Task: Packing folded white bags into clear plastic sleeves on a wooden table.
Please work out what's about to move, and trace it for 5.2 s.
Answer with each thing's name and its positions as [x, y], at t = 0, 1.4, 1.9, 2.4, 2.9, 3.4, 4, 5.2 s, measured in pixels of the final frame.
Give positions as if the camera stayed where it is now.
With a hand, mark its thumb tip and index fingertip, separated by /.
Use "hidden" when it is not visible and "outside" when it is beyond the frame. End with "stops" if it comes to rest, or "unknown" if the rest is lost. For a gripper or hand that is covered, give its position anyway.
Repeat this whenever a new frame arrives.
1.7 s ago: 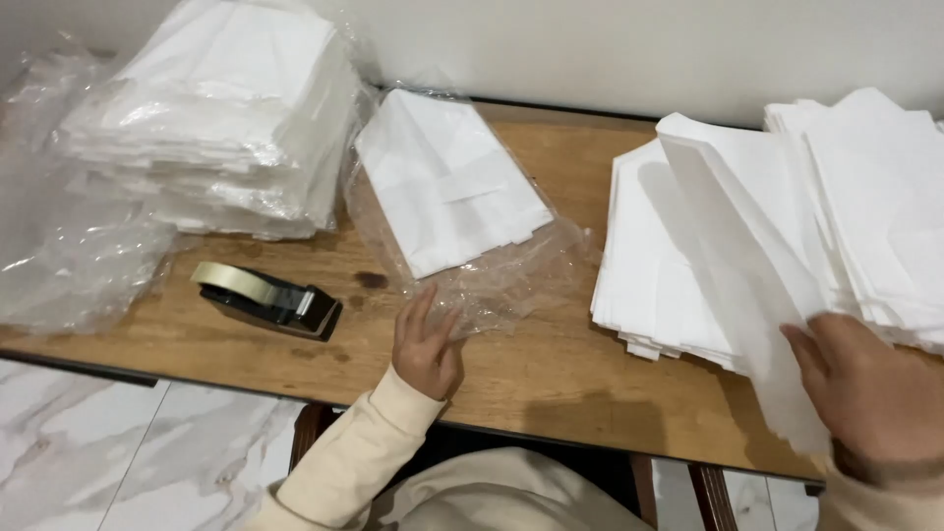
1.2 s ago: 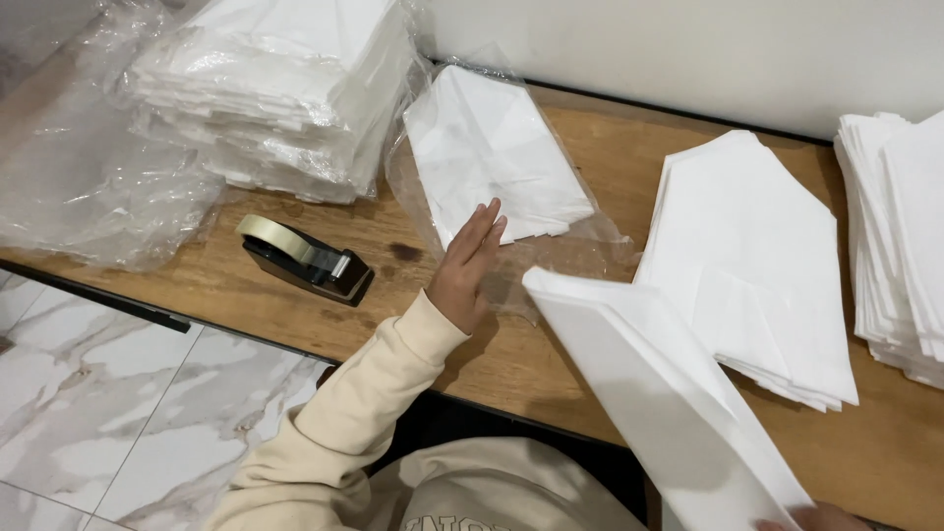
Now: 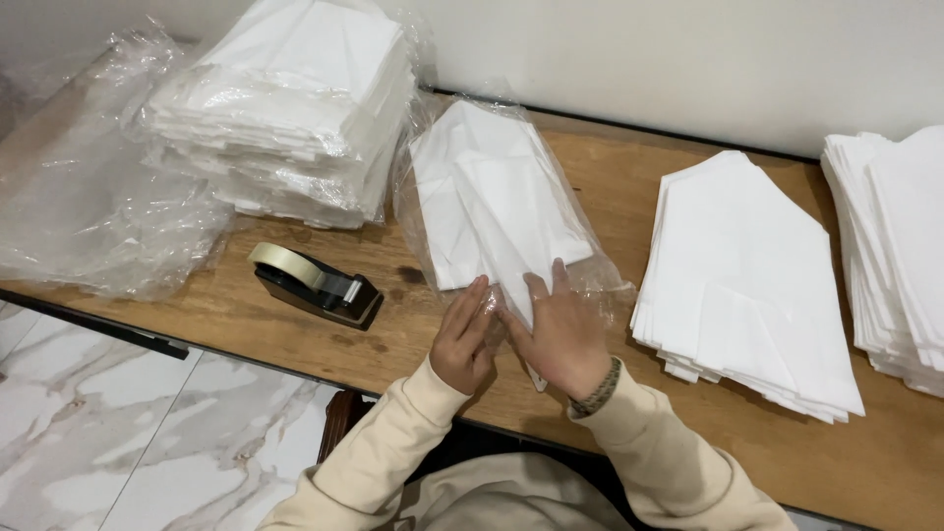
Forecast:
folded white bag: [504, 236] [497, 217] [490, 196] [486, 179] [495, 186] stops
folded white bag: [742, 280] [742, 280] [742, 280] [742, 280] [742, 280] [763, 270] [754, 270] [778, 287]
left hand: [480, 327]/[498, 297] [462, 336]/[484, 320] [465, 335]/[484, 320] [463, 331]/[482, 314] [474, 334]/[487, 311] stops
right hand: [499, 309]/[530, 283] [535, 324]/[516, 300] [509, 277]/[506, 271] [505, 259]/[504, 254] [565, 326]/[548, 300] [848, 332]/[858, 327] [813, 355]/[869, 342] [884, 367]/[848, 337]

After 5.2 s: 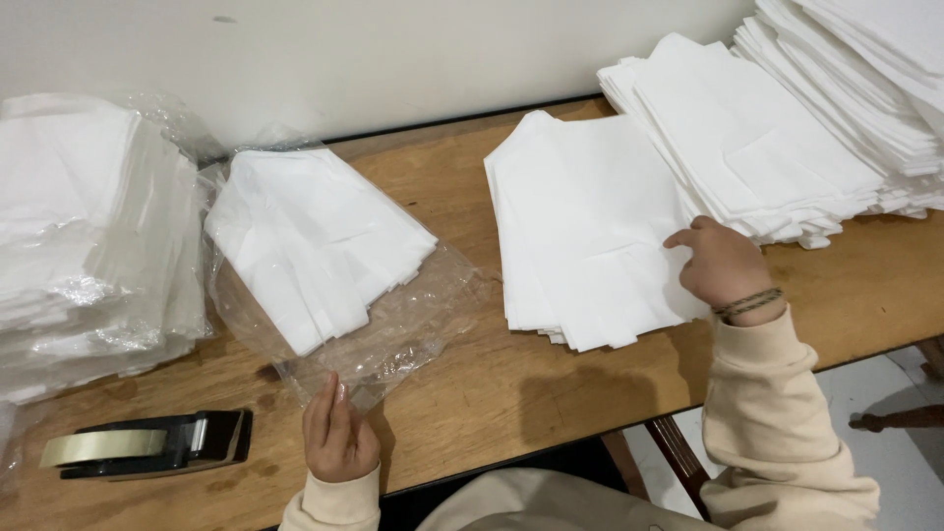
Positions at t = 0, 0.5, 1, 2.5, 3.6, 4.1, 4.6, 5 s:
folded white bag: [597, 233] [553, 241] [525, 226] [627, 348] [332, 264] [323, 314] [346, 303] [339, 294]
clear plastic sleeve: [333, 276] [331, 275] [331, 276] [315, 275] [297, 303] [294, 314] [304, 315] [309, 312]
left hand: [343, 409]/[343, 388] [345, 409]/[342, 389] [343, 412]/[343, 388] [348, 367]/[371, 356] [362, 371]/[365, 335] [343, 416]/[356, 368] [332, 425]/[369, 394] [342, 434]/[326, 416]
right hand: [701, 263]/[669, 248] [536, 344]/[581, 315] [609, 303]/[607, 311] [783, 408]/[725, 367] [437, 386]/[381, 346] [370, 424]/[359, 350] [409, 471]/[371, 372] [382, 409]/[374, 386]

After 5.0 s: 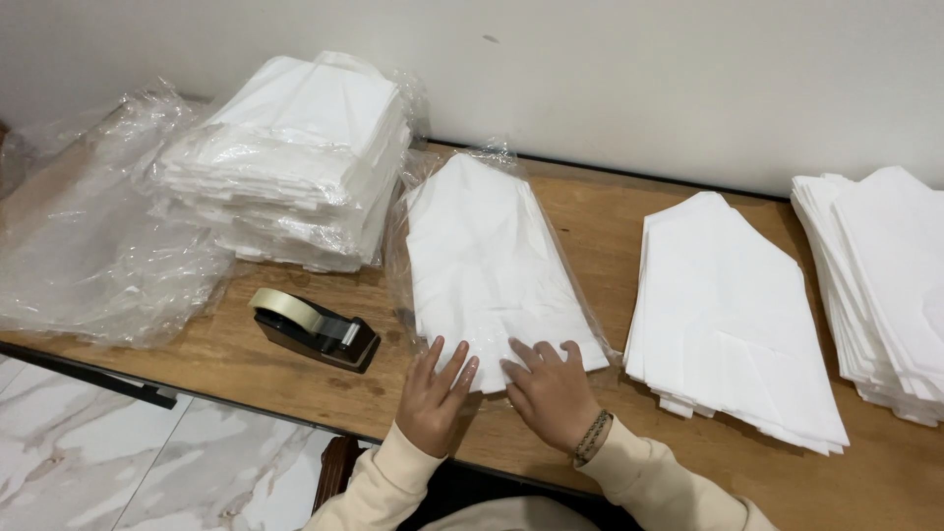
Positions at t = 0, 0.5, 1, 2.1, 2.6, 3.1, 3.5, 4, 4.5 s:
folded white bag: [494, 277] [487, 255] [484, 246] [482, 253] [477, 251] [476, 253] [477, 260] [484, 259] [487, 253]
left hand: [474, 385]/[477, 362] [504, 388]/[501, 389] [524, 370]/[534, 347] [521, 376]/[534, 361] [518, 379]/[542, 355] [531, 377]/[547, 358] [532, 373]/[545, 362] [537, 376]/[545, 371] [508, 381]/[503, 381]
right hand: [506, 383]/[504, 362] [507, 355]/[503, 339] [492, 335]/[494, 308] [542, 331]/[553, 296] [530, 323]/[556, 286] [529, 301]/[563, 271] [546, 300]/[569, 281] [553, 312]/[568, 291] [536, 325]/[559, 293]

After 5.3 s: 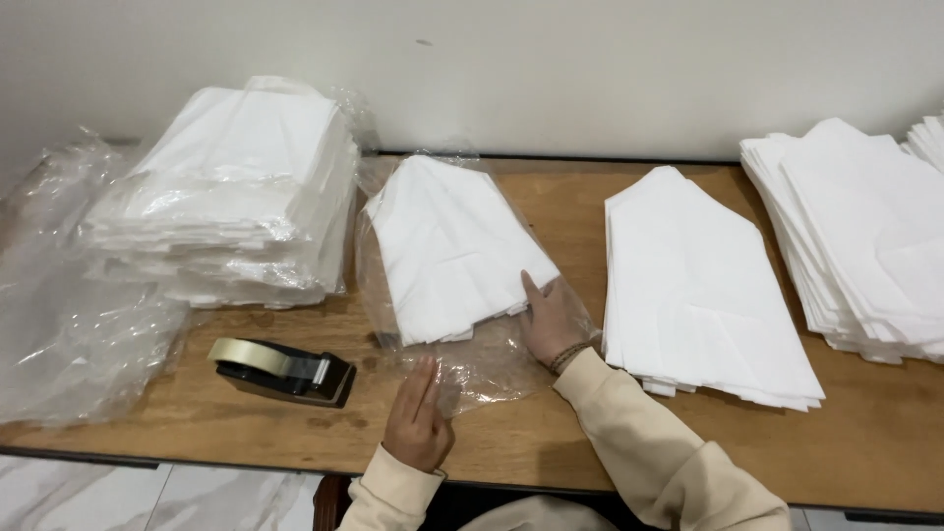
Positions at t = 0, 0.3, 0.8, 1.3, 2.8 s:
folded white bag: [451, 251] [469, 240] stops
right hand: [517, 316]/[524, 275] [534, 402]/[526, 361] [777, 355]/[783, 342] [766, 374]/[799, 376] [704, 410]/[713, 390]

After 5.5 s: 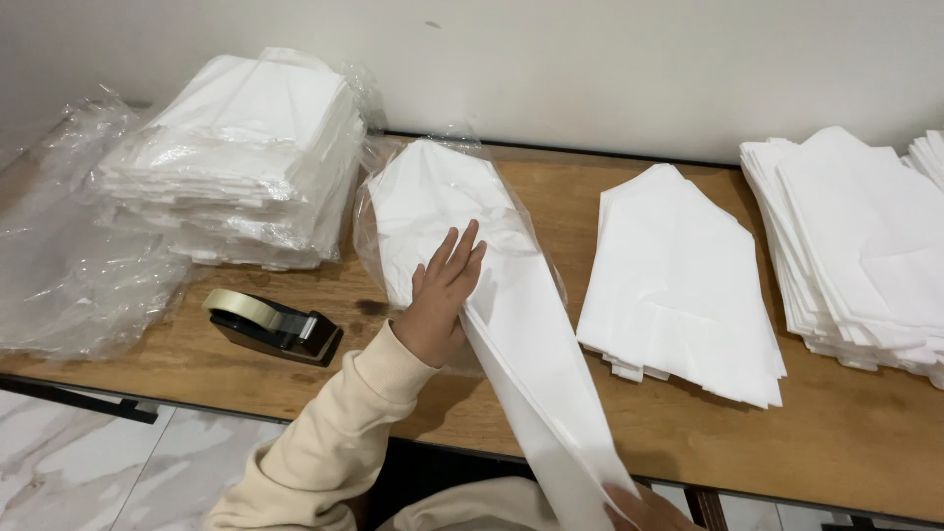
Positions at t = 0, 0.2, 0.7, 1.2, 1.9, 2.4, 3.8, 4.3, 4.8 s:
folded white bag: hidden [492, 338] [436, 238] [447, 272] [441, 263] [442, 242] [428, 224] stops
clear plastic sleeve: [453, 236] [448, 238] [452, 252] [445, 261] [438, 256] [441, 259] [434, 245] [438, 244] [449, 247]
left hand: [454, 309]/[487, 247] [441, 323]/[490, 252] [443, 346]/[476, 289] [405, 374]/[459, 309] [425, 372]/[448, 330] [407, 395]/[448, 335] [424, 392]/[470, 347] [406, 377]/[447, 326] [411, 383]/[456, 330]

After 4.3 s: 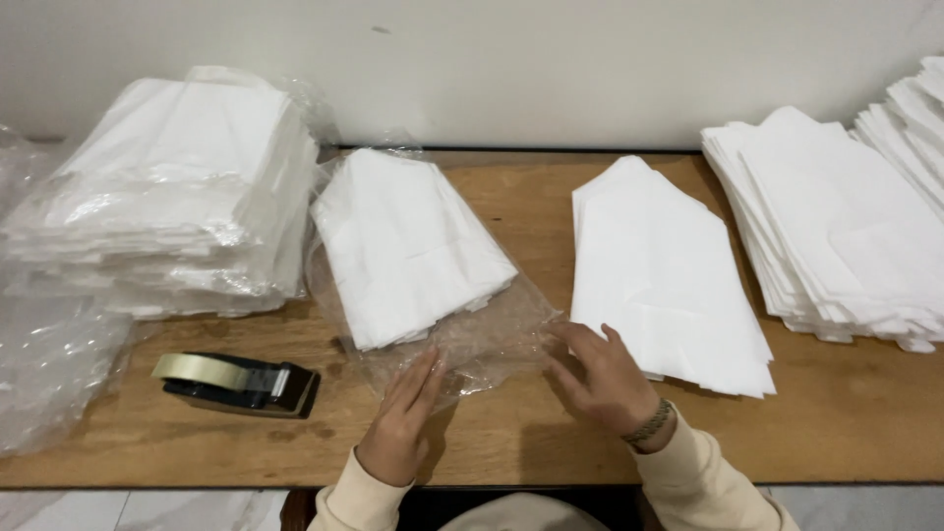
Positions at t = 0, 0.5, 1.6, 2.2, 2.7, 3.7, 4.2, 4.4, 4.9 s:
folded white bag: [659, 273] [657, 275] [654, 270] [662, 273] [662, 274] [660, 266] [623, 264] [613, 268] [610, 262]
left hand: [402, 424]/[443, 366] [408, 427]/[452, 366] [412, 422]/[441, 363] [414, 420]/[445, 365] [411, 419]/[443, 364] [414, 418]/[443, 365] [415, 418]/[442, 366] [417, 417]/[443, 366] [421, 411]/[442, 366]
right hand: [549, 364]/[548, 327] [718, 344]/[746, 333] [723, 332]/[766, 362] [764, 325]/[781, 337] [761, 341]/[749, 339] [762, 343]/[737, 312] [644, 351]/[634, 330] [607, 384]/[627, 337] [674, 355]/[663, 327]

